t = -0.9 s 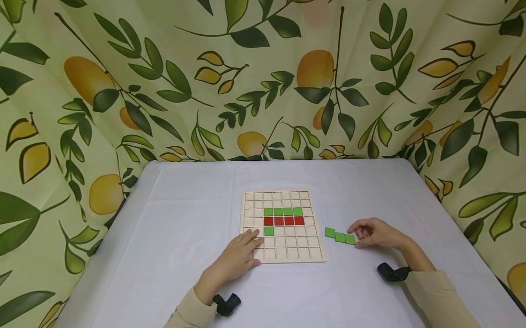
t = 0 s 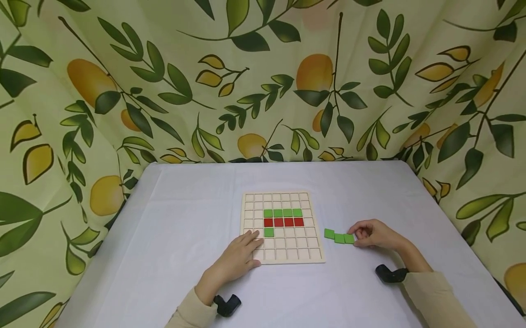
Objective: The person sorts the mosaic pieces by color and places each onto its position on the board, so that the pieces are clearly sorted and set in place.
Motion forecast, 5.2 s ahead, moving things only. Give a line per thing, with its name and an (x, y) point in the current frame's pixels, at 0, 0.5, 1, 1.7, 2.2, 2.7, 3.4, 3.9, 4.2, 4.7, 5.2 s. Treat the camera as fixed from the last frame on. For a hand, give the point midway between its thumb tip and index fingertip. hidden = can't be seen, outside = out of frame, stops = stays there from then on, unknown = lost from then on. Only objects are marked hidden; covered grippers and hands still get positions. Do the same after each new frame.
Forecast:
green square mosaic tile: (349, 239) (350, 238) (349, 235) (346, 233) (338, 231) (330, 230) (318, 229) (310, 230) (306, 230) (299, 232) (292, 233)
right hand: (357, 243) (357, 242) (356, 239) (352, 236) (345, 233) (337, 234) (325, 233) (317, 233) (312, 235) (305, 235) (297, 237)

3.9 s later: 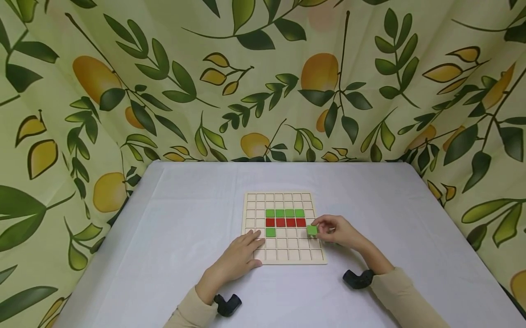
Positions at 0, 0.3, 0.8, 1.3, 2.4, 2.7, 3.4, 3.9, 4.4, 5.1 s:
green square mosaic tile: (312, 231) (308, 231) (301, 232) (294, 234) (284, 233) stops
right hand: (319, 234) (314, 236) (307, 236) (299, 238) (289, 236) (288, 236) (286, 235) (286, 236) (286, 236) (293, 238)

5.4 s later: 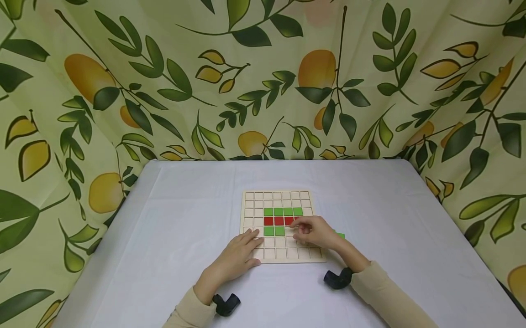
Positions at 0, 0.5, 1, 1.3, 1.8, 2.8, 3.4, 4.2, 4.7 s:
right hand: (296, 236) (305, 235) (317, 233) (322, 232) (331, 233) (344, 237) stops

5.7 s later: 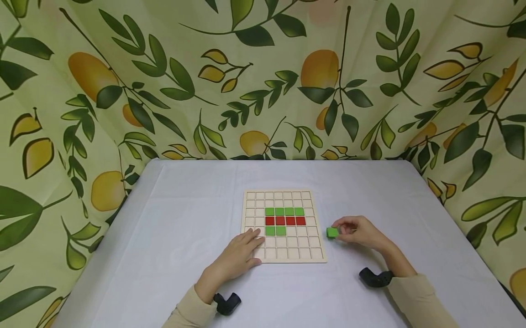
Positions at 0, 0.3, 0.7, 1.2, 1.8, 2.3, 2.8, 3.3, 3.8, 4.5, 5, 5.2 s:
green square mosaic tile: (333, 232) (329, 232) (323, 231) (316, 231) (307, 231) (299, 232) (295, 231) stops
right hand: (340, 236) (336, 236) (330, 235) (323, 235) (313, 235) (305, 236) (299, 235) stops

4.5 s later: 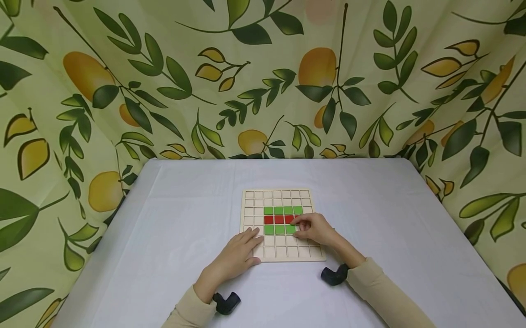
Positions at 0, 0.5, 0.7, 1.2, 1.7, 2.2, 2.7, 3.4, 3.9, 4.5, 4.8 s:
right hand: (296, 233) (298, 233) (299, 232) (307, 232) (318, 231) (330, 230) (335, 233) stops

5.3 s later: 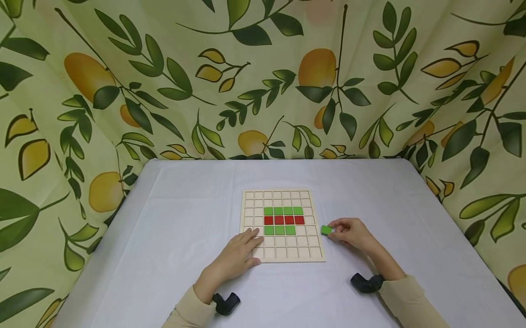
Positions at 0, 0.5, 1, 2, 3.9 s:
green square mosaic tile: (326, 231) (320, 229) (316, 228) (305, 227) (301, 230)
right hand: (333, 234) (327, 233) (322, 232) (311, 231) (307, 233)

